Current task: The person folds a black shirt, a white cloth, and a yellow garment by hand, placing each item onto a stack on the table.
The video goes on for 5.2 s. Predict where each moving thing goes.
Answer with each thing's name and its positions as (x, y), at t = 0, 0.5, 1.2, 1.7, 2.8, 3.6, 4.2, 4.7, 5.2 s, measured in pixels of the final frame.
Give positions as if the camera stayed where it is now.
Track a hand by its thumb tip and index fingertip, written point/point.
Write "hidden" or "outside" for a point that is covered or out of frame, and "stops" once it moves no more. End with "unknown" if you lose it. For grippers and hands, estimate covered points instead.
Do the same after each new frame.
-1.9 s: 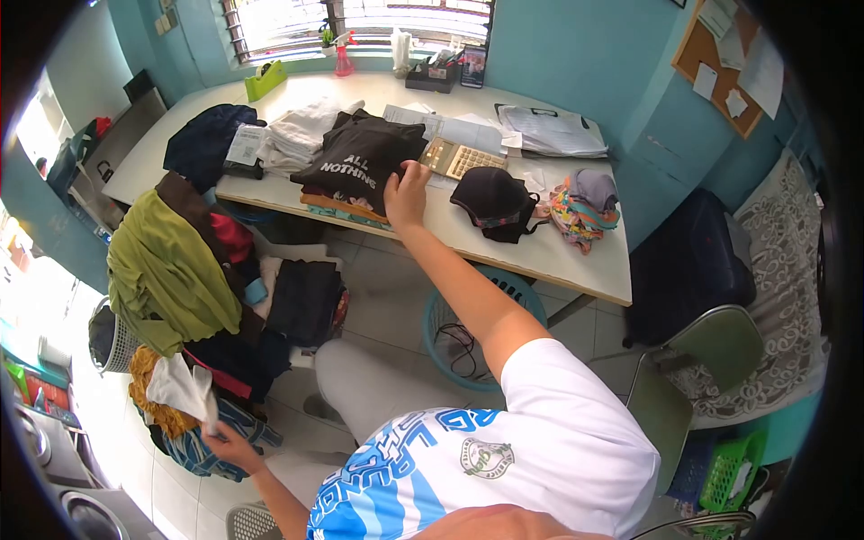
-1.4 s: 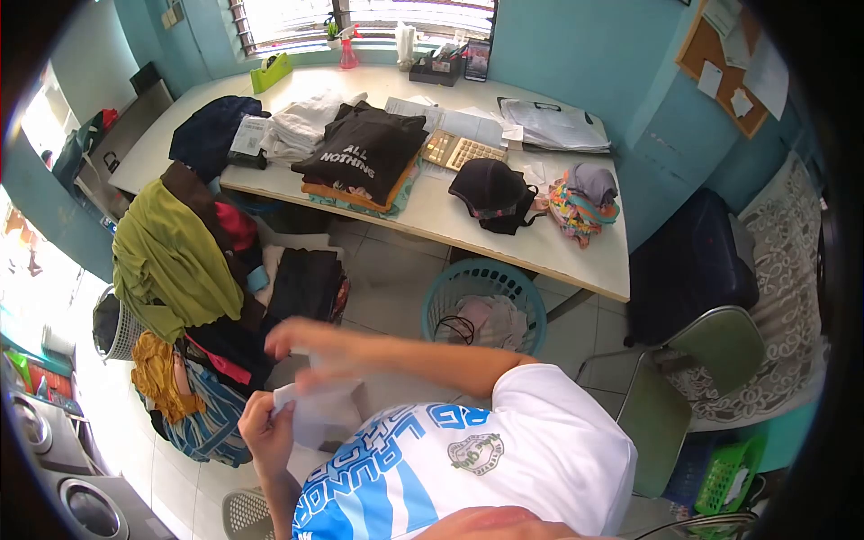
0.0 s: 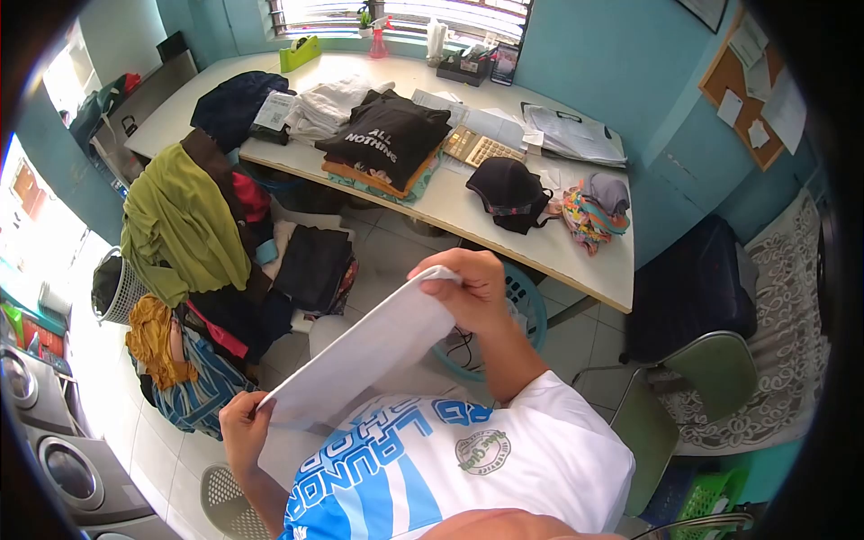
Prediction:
white cloth: (362, 354) (387, 324) (286, 337) (274, 370) (350, 359) (334, 354) (235, 336) (262, 48) (329, 106)
left hand: (268, 403)/(267, 400) (244, 409)/(244, 408) (291, 365)/(276, 344) (206, 373)/(200, 367) (302, 364)/(297, 358) (312, 361)/(308, 341) (211, 334)/(209, 319) (223, 34)/(234, 36) (306, 117)/(303, 116)
right hand: (419, 287)/(416, 277) (488, 223)/(489, 226) (320, 335)/(310, 326) (332, 337)/(339, 316) (375, 318)/(368, 304) (375, 350)/(408, 362) (393, 268)/(394, 263) (402, 278)/(404, 267) (400, 279)/(404, 268)

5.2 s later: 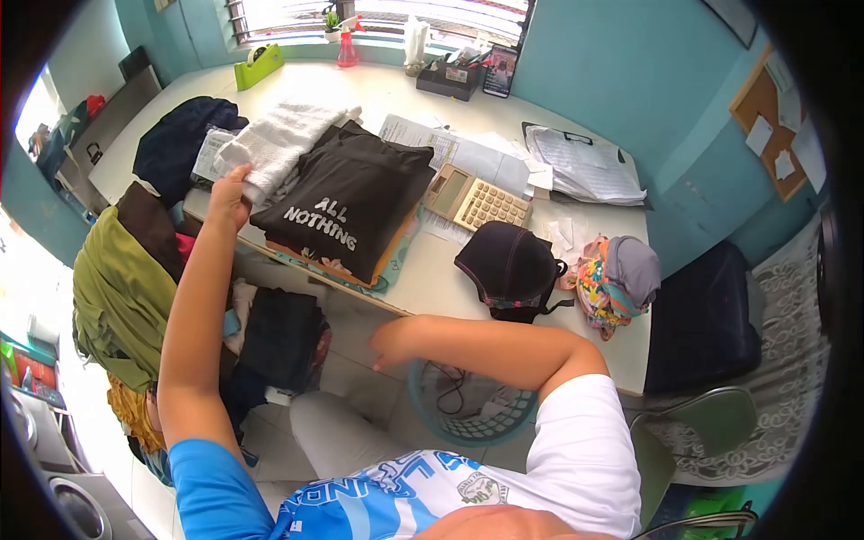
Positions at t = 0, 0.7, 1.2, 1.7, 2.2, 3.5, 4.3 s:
mustard yellow shorts: (134, 412) (134, 412) (134, 412) (134, 412) (134, 412) (124, 409) (93, 435)
left hand: (248, 165)/(247, 161) (239, 300)/(231, 280) (245, 501)/(229, 501) (243, 488)/(233, 493) (242, 487)/(234, 491) (143, 424)/(131, 421) (60, 420)/(65, 423)
right hand: (377, 372)/(381, 351) (373, 371)/(377, 350) (379, 365)/(387, 347) (381, 361)/(380, 340) (333, 339)/(340, 330) (331, 301)/(350, 306) (320, 306)/(342, 311)

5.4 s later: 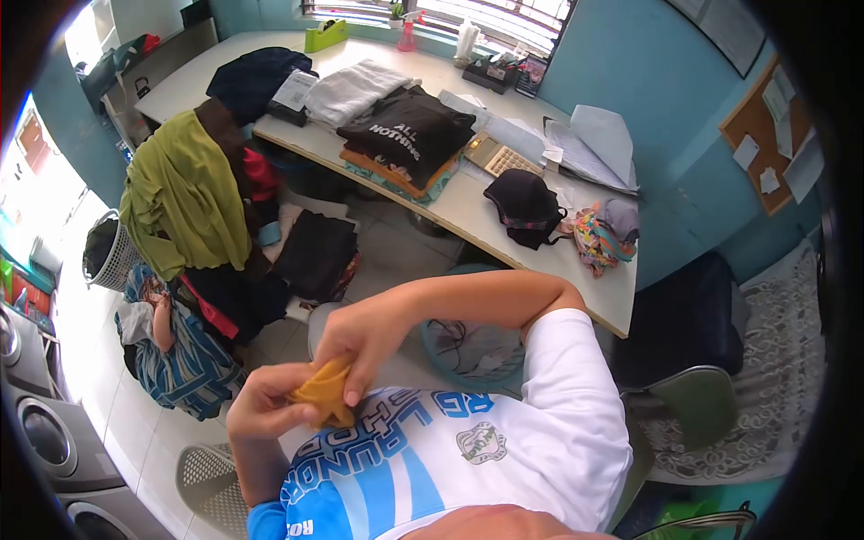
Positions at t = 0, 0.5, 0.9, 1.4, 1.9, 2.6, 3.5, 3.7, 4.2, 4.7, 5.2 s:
mustard yellow shorts: (328, 391) (368, 366) (387, 327) (451, 284) (439, 262) (360, 227) (381, 232) (404, 232) (403, 219) (390, 259) (383, 247)
left hand: (316, 413)/(329, 396) (294, 443)/(343, 380) (336, 317)/(352, 307) (352, 336)/(354, 320) (213, 417)/(237, 389) (293, 264)/(263, 229) (302, 239)/(300, 220) (409, 332)/(369, 250) (336, 300)/(344, 291) (271, 321)/(266, 298) (381, 289)/(343, 280)
right hand: (356, 407)/(339, 392) (339, 357)/(345, 390) (368, 327)/(371, 336) (433, 304)/(425, 297) (460, 265)/(453, 252) (419, 145)/(425, 134) (404, 163)/(389, 171) (406, 174)/(368, 131) (432, 181)/(376, 137) (394, 292)/(348, 221) (386, 268)/(337, 221)

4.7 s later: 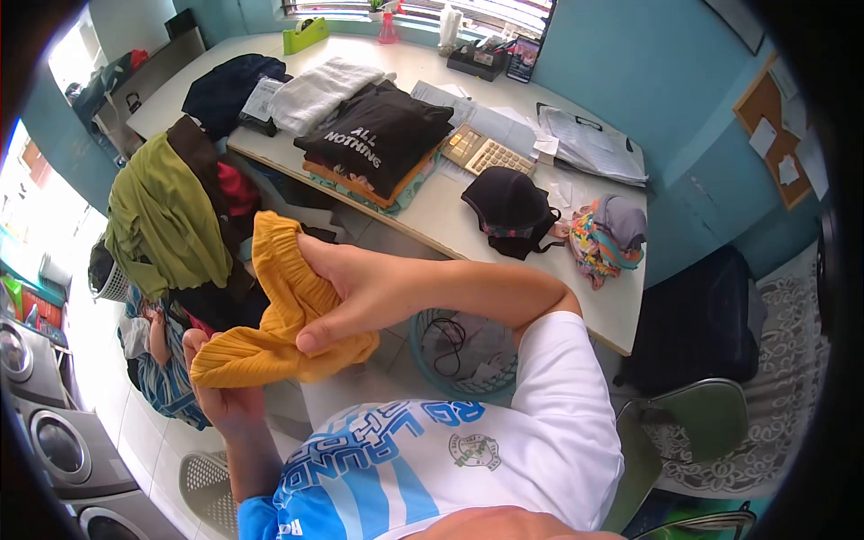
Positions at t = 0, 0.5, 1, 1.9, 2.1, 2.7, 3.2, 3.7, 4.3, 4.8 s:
mustard yellow shorts: (286, 317) (287, 300) (292, 283) (307, 319) (300, 320) (314, 343) (321, 339) (311, 347) (301, 346) (281, 360)
left hand: (200, 369)/(199, 345) (314, 329)/(264, 327) (336, 344)/(305, 325) (328, 343)/(333, 315) (325, 332)/(328, 304) (351, 333)/(349, 306) (354, 333)/(351, 307) (356, 337)/(351, 310) (322, 333)/(323, 299) (308, 349)/(305, 308)
right hand: (306, 346)/(265, 262) (289, 324)/(259, 260) (294, 297)/(287, 267) (308, 352)/(299, 341) (311, 366)/(303, 354) (337, 388)/(318, 383) (341, 387)/(320, 385) (335, 385)/(322, 377) (301, 318)/(277, 320) (308, 351)/(279, 340)

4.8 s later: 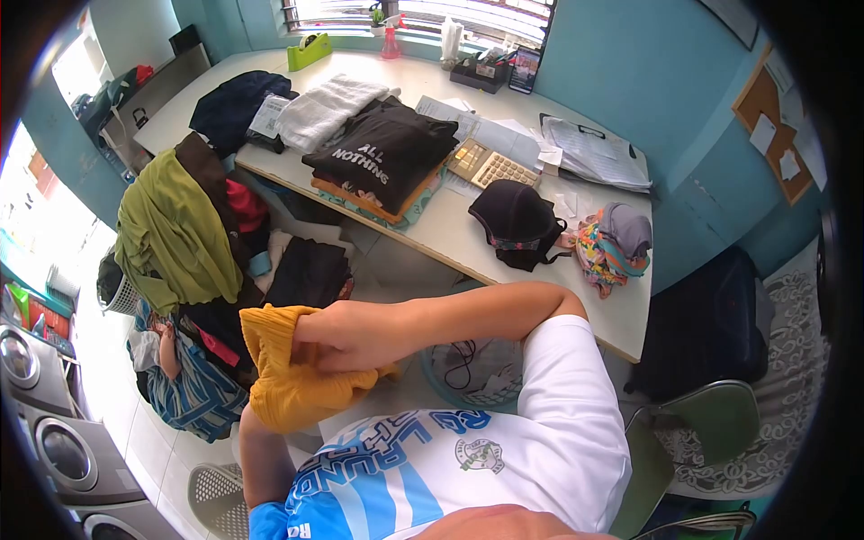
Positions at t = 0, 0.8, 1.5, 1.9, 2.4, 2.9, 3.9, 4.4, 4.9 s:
mustard yellow shorts: (294, 374) (302, 317) (295, 289) (316, 278) (293, 346) (340, 271) (300, 311) (319, 342) (330, 329)
left hand: (320, 363)/(318, 323) (334, 373)/(300, 332) (299, 339)/(292, 319) (330, 345)/(292, 302) (179, 339)/(185, 313) (326, 350)/(340, 289) (310, 352)/(296, 334) (306, 357)/(269, 337) (331, 353)/(322, 351)
right hand: (321, 365)/(292, 354) (306, 321)/(289, 277) (298, 339)/(300, 287) (315, 390)/(297, 318) (347, 355)/(348, 326) (329, 173)/(305, 191) (317, 353)/(310, 320) (313, 359)/(283, 331) (294, 310)/(289, 306)

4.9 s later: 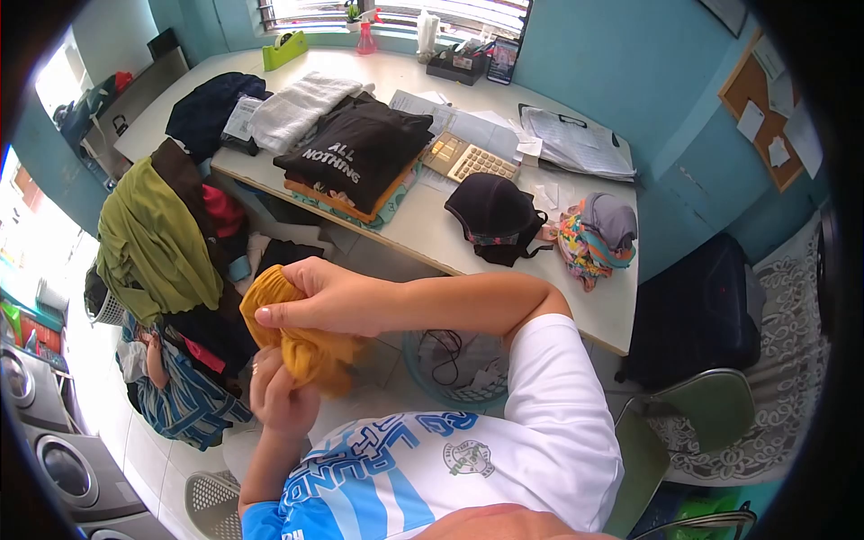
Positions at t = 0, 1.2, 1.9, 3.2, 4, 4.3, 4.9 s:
mustard yellow shorts: (300, 337) (321, 362) (321, 334) (322, 368) (327, 353) (311, 359) (286, 359)
left hand: (304, 361)/(294, 360) (324, 357)/(326, 331) (356, 352)/(360, 327) (369, 380)/(373, 354) (336, 371)/(341, 340) (287, 353)/(298, 336) (270, 379)/(273, 348)
right hand: (260, 321)/(257, 316) (287, 373)/(301, 361) (314, 404)/(324, 391) (341, 418)/(338, 408) (300, 336)/(308, 327) (291, 345)/(295, 333) (302, 342)/(291, 324)

